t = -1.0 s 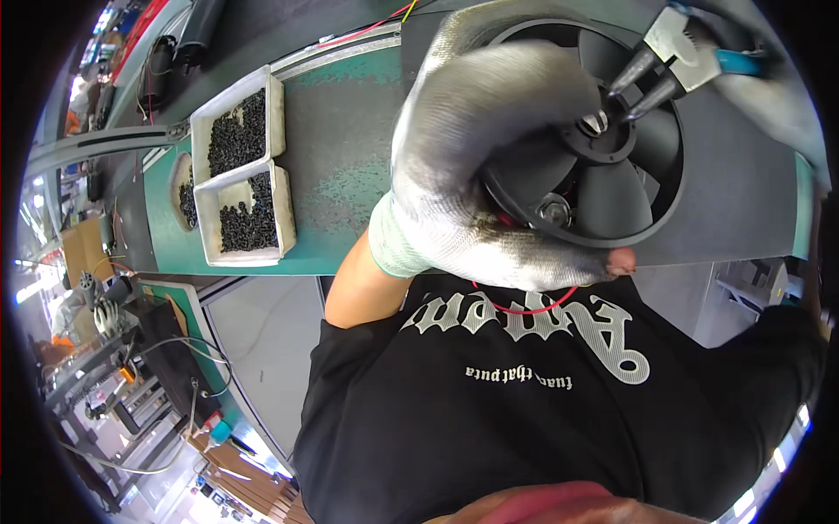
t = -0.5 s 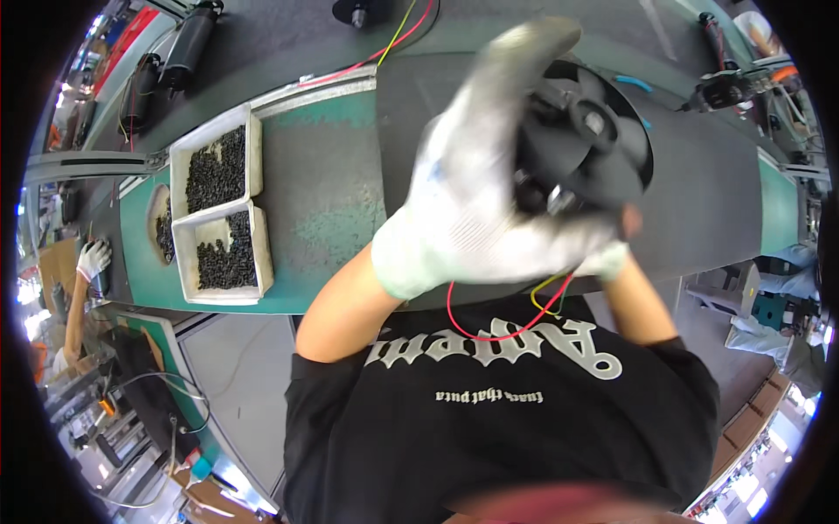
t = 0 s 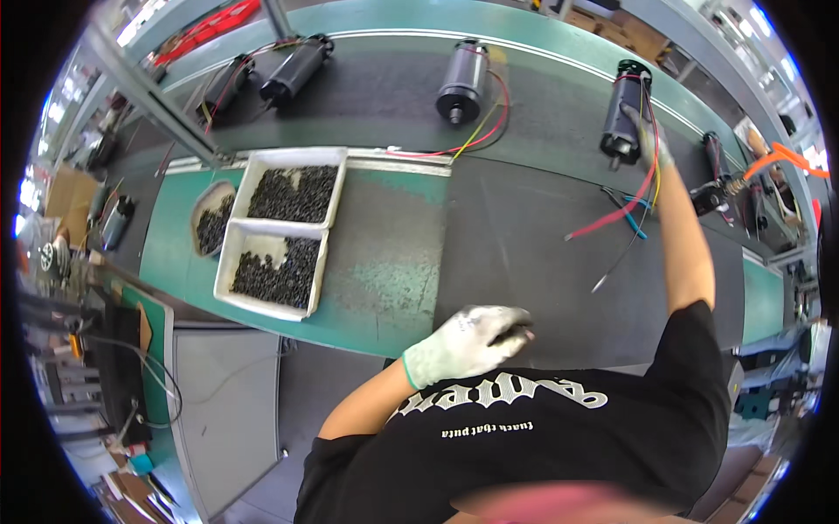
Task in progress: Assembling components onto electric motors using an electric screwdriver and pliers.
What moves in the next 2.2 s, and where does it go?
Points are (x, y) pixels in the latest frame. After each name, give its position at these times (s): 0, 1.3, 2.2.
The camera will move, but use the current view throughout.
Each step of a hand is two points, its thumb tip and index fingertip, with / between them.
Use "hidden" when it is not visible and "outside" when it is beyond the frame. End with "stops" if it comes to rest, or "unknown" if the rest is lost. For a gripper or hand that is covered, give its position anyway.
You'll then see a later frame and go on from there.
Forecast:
cylindrical electric motor with fan and wires: (627, 113) (639, 156) (639, 156)
cylindrical electric motor with fan and wires: (463, 81) (470, 75) (528, 217)
left hand: (523, 340)/(525, 320) (425, 297)/(417, 286) (311, 153)/(305, 143)
right hand: (630, 119)/(622, 124) (460, 88)/(468, 94) (513, 279)/(516, 277)

